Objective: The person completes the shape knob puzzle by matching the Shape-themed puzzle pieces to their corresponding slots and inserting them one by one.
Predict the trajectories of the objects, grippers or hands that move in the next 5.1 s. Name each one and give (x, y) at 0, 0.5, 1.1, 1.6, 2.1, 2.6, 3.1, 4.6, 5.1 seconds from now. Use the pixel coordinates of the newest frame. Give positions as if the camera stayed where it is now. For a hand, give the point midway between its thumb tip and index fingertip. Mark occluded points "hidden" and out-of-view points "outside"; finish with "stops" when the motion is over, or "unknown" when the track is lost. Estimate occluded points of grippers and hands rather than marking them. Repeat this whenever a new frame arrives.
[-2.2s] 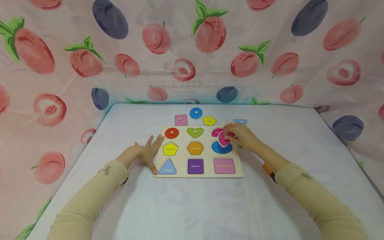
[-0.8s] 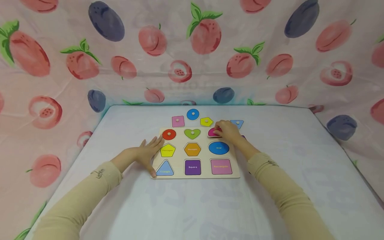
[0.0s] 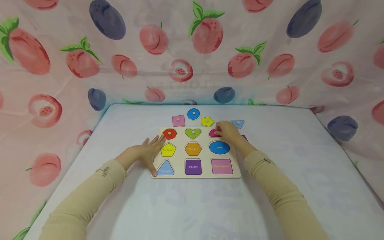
right hand: (217, 132) (217, 133) (217, 133) (217, 132) (215, 127) (215, 125) (208, 122) stops

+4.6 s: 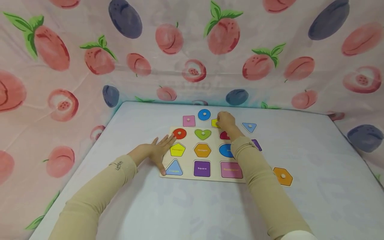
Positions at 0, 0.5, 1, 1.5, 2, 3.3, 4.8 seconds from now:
yellow pentagon puzzle piece: (216, 123) (216, 123) (217, 121) (209, 123) (201, 128) (184, 140) (176, 150)
right hand: (219, 122) (219, 122) (219, 121) (212, 123) (203, 127) (185, 139) (176, 149)

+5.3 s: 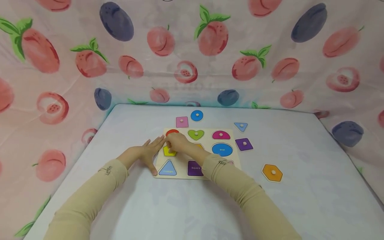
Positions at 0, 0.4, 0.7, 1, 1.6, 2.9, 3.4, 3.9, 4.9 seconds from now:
right hand: (170, 150) (170, 150) (171, 149) (173, 149) (177, 148) (202, 134) (203, 121) (201, 115) (198, 115)

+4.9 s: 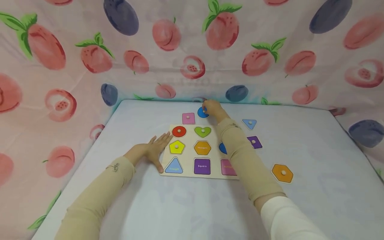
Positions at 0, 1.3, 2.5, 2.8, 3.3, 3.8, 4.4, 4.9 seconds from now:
blue oval puzzle piece: (203, 112) (207, 112) (215, 111) (220, 115) (225, 130) (229, 141) (230, 145) (247, 141)
right hand: (205, 112) (211, 112) (217, 110) (221, 115) (224, 130) (229, 140) (230, 144) (246, 140)

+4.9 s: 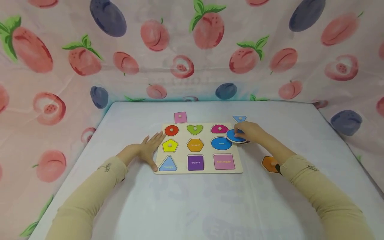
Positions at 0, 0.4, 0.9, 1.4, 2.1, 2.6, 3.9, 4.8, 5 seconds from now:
blue oval puzzle piece: (237, 136) (254, 135) stops
orange hexagon puzzle piece: (270, 164) (270, 164) (270, 164) (272, 162) (271, 162) (264, 156) (214, 138) (196, 143) (195, 144)
right hand: (237, 135) (254, 133) (263, 154) (269, 163) (270, 162) (263, 156) (214, 138) (197, 142) (195, 144)

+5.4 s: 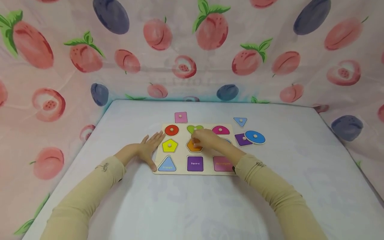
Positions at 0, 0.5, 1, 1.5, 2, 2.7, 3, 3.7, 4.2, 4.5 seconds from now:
right hand: (194, 146) (194, 146) (195, 145) (198, 146) (206, 143) (225, 136) (235, 133) (253, 135) stops

